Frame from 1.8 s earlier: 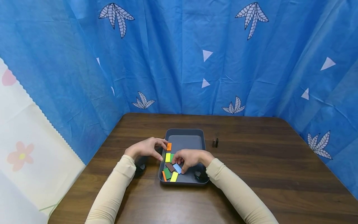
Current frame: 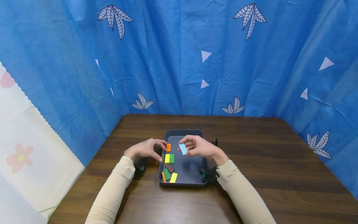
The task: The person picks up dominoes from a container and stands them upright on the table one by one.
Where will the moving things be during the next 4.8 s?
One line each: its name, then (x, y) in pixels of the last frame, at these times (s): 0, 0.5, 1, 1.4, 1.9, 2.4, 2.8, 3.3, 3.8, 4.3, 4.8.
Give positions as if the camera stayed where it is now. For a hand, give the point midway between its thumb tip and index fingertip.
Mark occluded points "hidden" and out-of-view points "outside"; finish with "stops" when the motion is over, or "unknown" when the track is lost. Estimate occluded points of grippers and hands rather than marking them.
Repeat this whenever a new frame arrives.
light blue domino: (183, 149) (191, 143) (199, 137) (210, 129) (217, 127) (223, 127) (227, 125) (232, 128) (236, 130) stops
right hand: (181, 151) (190, 144) (197, 138) (208, 129) (216, 123) (222, 122) (226, 123) (232, 130) (237, 134) stops

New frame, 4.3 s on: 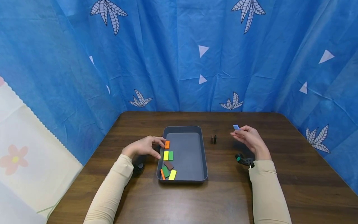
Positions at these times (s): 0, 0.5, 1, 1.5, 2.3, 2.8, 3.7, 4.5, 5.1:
light blue domino: (237, 128) (235, 128) (237, 127) (232, 130) (221, 137) (219, 139) stops
right hand: (237, 131) (238, 130) (237, 128) (232, 133) (221, 141) (220, 142) (219, 142) (208, 124) (173, 133)

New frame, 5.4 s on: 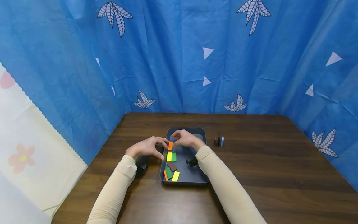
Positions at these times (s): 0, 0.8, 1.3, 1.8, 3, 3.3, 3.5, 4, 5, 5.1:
orange domino: (171, 146) (171, 146) (171, 146) (172, 146) (183, 134) (185, 134) (188, 133) (196, 132) (225, 126) (226, 126)
right hand: (171, 142) (168, 148) (169, 148) (170, 149) (180, 135) (181, 136) (184, 135) (193, 133) (223, 125) (224, 126)

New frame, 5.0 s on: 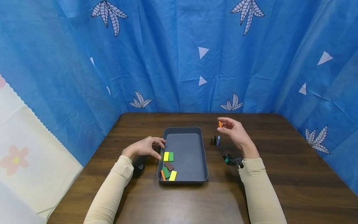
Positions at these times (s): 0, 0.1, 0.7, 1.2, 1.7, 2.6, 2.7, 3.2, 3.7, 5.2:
orange domino: (220, 124) (222, 124) (229, 128) (227, 134) (224, 137) (222, 140) stops
right hand: (219, 124) (220, 125) (227, 129) (226, 136) (224, 140) (222, 142) (222, 142) (222, 143) (225, 139) (170, 149)

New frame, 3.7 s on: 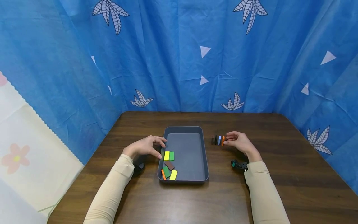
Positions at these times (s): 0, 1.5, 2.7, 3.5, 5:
green domino: (172, 156) (172, 156) (172, 156) (172, 155) (177, 140)
right hand: (226, 139) (171, 148) (170, 157) (171, 157) (175, 140)

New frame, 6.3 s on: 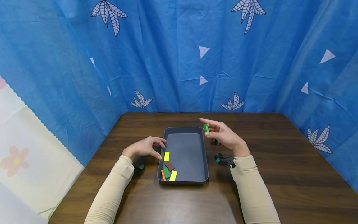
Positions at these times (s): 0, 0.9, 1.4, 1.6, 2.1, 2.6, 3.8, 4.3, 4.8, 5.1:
green domino: (206, 128) (231, 129) (230, 135) (230, 138) (227, 141) stops
right hand: (202, 127) (231, 131) (229, 140) (229, 141) (227, 144) (227, 144) (226, 145) (226, 145) (233, 141) (219, 130)

